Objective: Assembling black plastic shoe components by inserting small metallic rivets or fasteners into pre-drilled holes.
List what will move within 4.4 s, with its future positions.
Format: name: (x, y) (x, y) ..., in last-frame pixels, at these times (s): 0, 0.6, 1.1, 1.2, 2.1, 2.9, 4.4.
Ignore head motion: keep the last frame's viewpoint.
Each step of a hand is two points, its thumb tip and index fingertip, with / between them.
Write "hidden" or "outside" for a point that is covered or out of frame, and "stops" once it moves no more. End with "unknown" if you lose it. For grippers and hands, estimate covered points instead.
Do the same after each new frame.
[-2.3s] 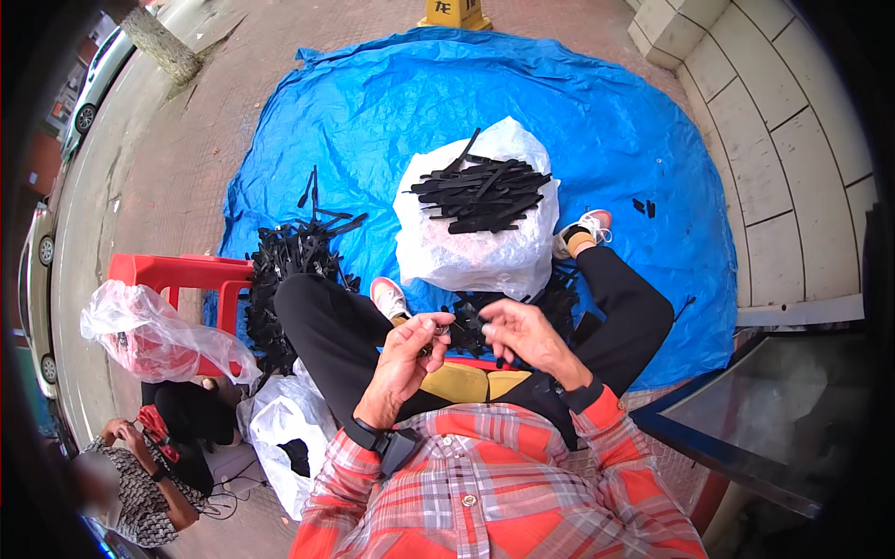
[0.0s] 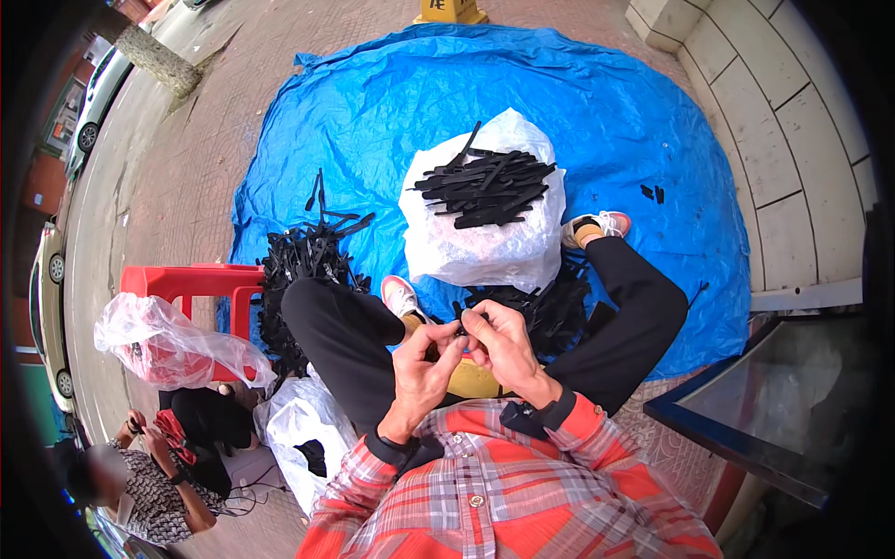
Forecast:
black shoe strap: (470, 324) (467, 335) (453, 335) (453, 336) (457, 346) (502, 380) (490, 355)
small metal buckle: (460, 333) (460, 342) (449, 338) (447, 338) (465, 348) hidden (486, 352)
left hand: (462, 339)/(457, 331) (454, 338)/(456, 335) (458, 334)/(455, 328) (456, 331)/(456, 324) (464, 354)/(463, 339) (482, 359)/(479, 344) (482, 357)/(482, 352)
right hand: (466, 314)/(468, 330) (466, 322)/(467, 338) (460, 350)/(463, 338) (462, 356)/(461, 335) (470, 346)/(466, 347) (485, 348)/(481, 340) (496, 350)/(501, 351)

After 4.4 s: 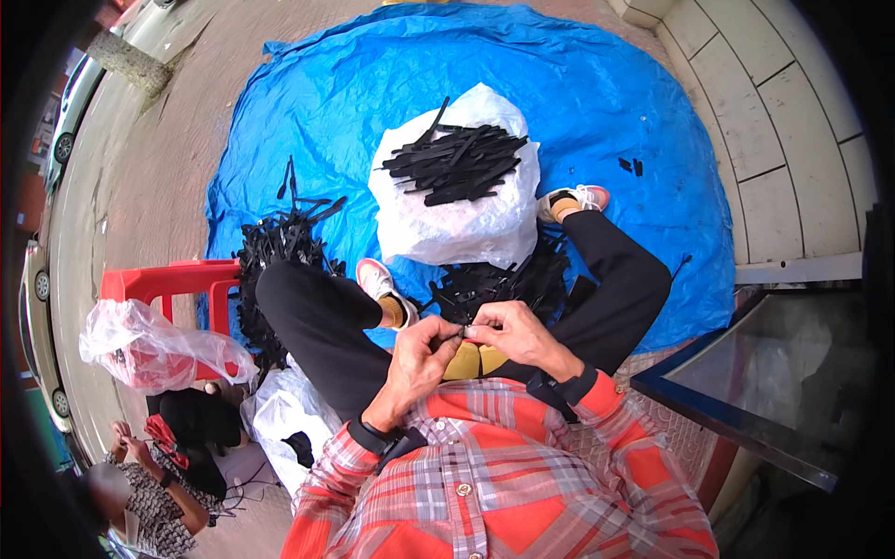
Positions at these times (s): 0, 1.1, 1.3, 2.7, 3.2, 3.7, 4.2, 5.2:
black shoe strap: hidden hidden (471, 190) (448, 324) (431, 332) (429, 323) (435, 306) (450, 309)
small metal buckle: hidden (415, 323) (409, 323) (428, 318) (436, 333) (432, 321) (434, 320) (441, 319)
left hand: (457, 339)/(457, 333) (412, 302)/(428, 303) (409, 297)/(428, 296) (426, 320)/(428, 306) (431, 341)/(431, 323) (439, 322)/(433, 313) (439, 317)/(433, 308) (431, 315)/(435, 308)
right hand: (471, 330)/(477, 331) (475, 196)/(473, 191) (478, 190)/(474, 185) (457, 330)/(449, 319) (450, 340)/(451, 340) (438, 323)/(447, 308) (436, 310)/(444, 308) (449, 305)/(447, 313)

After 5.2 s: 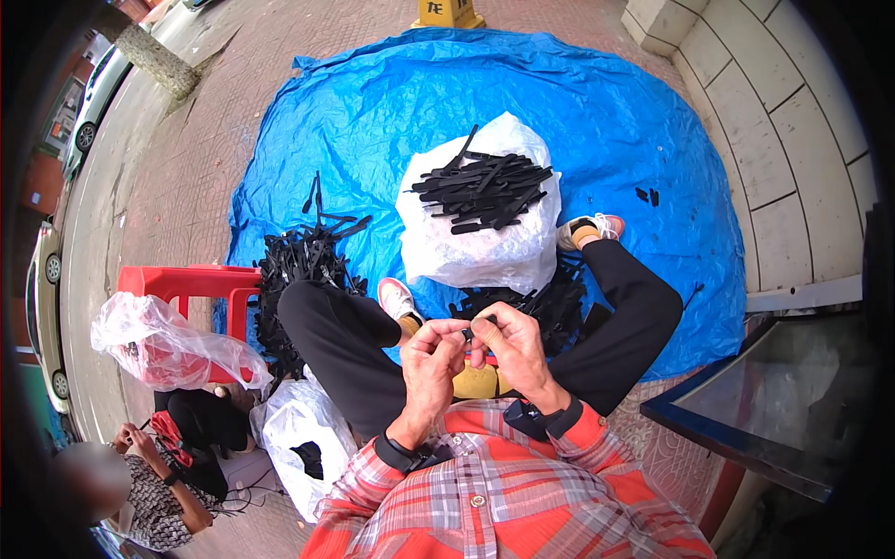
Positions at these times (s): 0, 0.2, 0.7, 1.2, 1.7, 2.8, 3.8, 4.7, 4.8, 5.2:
black shoe strap: (477, 327) (475, 327) (473, 332) (466, 332) (467, 332) (478, 349) (476, 369) (511, 327) (518, 311) hidden
small metal buckle: (467, 335) (467, 336) (458, 334) (448, 333) (451, 339) (467, 342) hidden (514, 314) (526, 305) hidden
left hand: (458, 332)/(462, 326) (460, 334)/(463, 328) (464, 336)/(464, 330) (437, 329)/(454, 320) (442, 340)/(446, 328) (472, 351)/(463, 337) (487, 379)/(485, 360) (472, 325)/(476, 318) (458, 329)/(466, 321) (456, 320)/(467, 318)
right hand: (476, 322)/(473, 330) (478, 322)/(474, 330) (470, 333)/(472, 335) (475, 353)/(464, 326) (472, 349)/(467, 324) (476, 327)/(470, 335) (485, 363)/(484, 380) (522, 314)/(517, 314) (535, 305)/(530, 301) (519, 223)/(515, 219)

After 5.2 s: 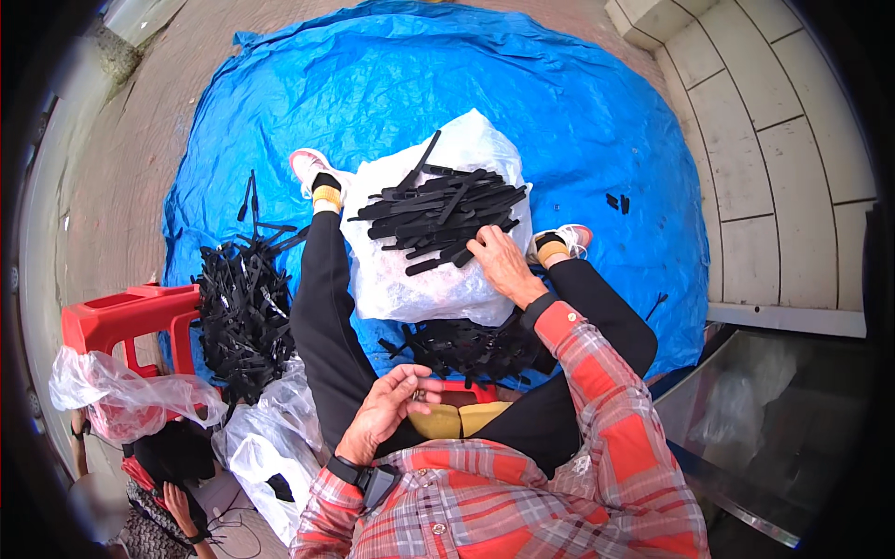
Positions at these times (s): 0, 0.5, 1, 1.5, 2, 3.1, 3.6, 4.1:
black shoe strap: (467, 254) (488, 273) (455, 397) (448, 424) (437, 421) (419, 429) (417, 412) (423, 400)
small metal buckle: (418, 395) (417, 397) (414, 410) (415, 420) (418, 418) (427, 431) (419, 408) (417, 402)
left hand: (414, 379)/(426, 374) (414, 381)/(429, 373) (408, 400)/(422, 394) (415, 415)/(421, 406) (415, 403)/(420, 409) (420, 439)/(420, 420) (423, 416)/(418, 404) (427, 408)/(420, 394)
right hand: (482, 254)/(477, 249) (490, 264)/(484, 252) (472, 406)/(461, 383) (460, 428)/(447, 416) (452, 424)/(440, 415) (442, 439)/(437, 427) (445, 410)/(448, 400) (428, 397)/(438, 396)

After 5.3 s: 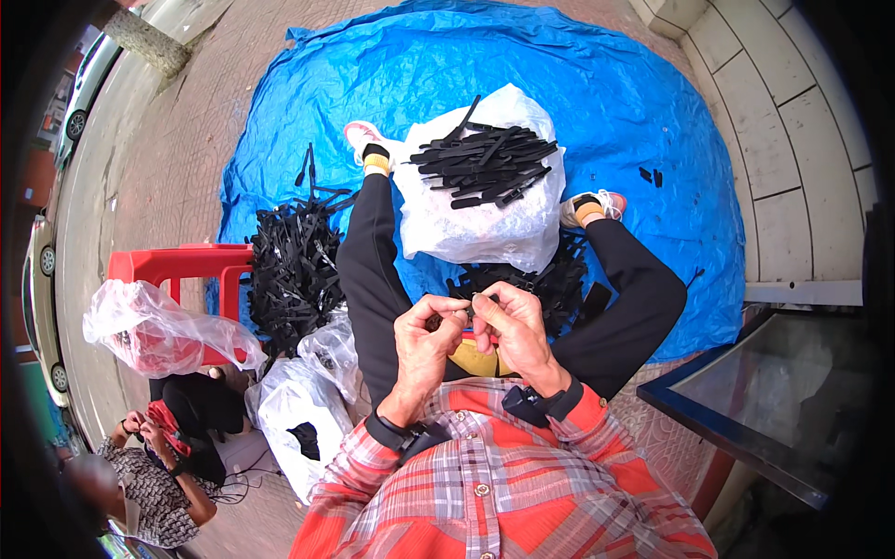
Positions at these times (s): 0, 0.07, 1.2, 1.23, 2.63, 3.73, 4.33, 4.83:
black shoe strap: (475, 305) (475, 305) (468, 300) (468, 300) (484, 323) (489, 311) (526, 286) (526, 286)
small metal buckle: (468, 310) (468, 311) hidden hidden (471, 313) (482, 308) (526, 283) (526, 283)
left hand: (459, 312)/(462, 304) (459, 313)/(462, 305) (454, 305)/(464, 286) (456, 306)/(466, 288) (474, 319)/(469, 306) (470, 298)/(473, 308) (456, 311)/(466, 308) (452, 291)/(457, 285)
right hand: (479, 298)/(477, 311) (479, 299)/(477, 312) (475, 333)/(469, 295) (474, 333)/(467, 296) (483, 300)/(479, 299) (493, 290)/(493, 322) (525, 206)/(525, 202) (530, 202)/(521, 188)

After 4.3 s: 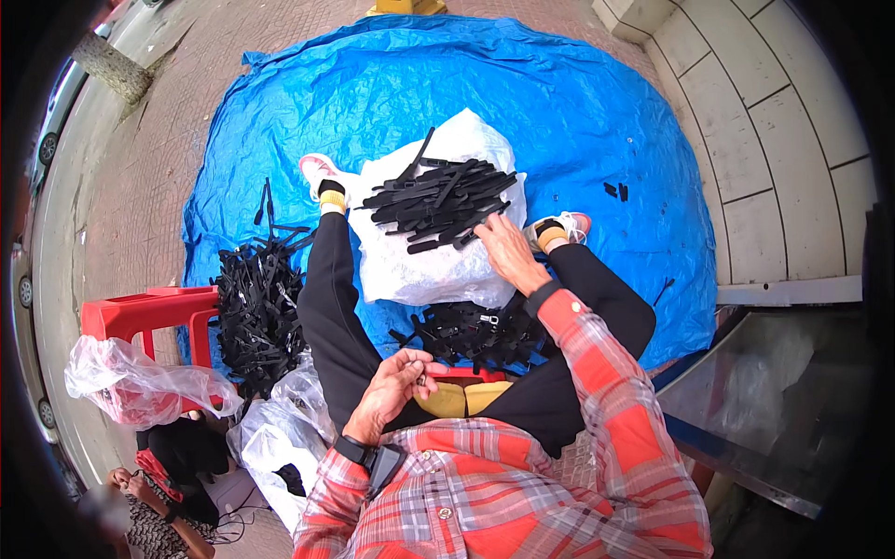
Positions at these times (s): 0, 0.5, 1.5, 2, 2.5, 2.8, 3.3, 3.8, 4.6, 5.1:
black shoe strap: (475, 232) (481, 226) (434, 376) (416, 381) (411, 387) (413, 362) (418, 350) (428, 355) (432, 364) (415, 359)
left hand: (419, 361)/(429, 357) (412, 345)/(417, 338) (410, 376)/(412, 357) (419, 389)/(419, 366) (427, 395)/(424, 375) (421, 366)/(414, 353) (420, 362)/(414, 352) (418, 368)/(416, 360) (420, 371)/(420, 366) (400, 366)/(415, 353)
right hand: (484, 244)/(484, 239) (489, 240)/(479, 227) (451, 384)/(438, 376) (435, 388)/(435, 385) (434, 388)/(436, 394) (435, 362)/(438, 345) (423, 348)/(429, 347) (431, 349)/(430, 363) (430, 359)/(434, 371) (431, 381)/(419, 364)

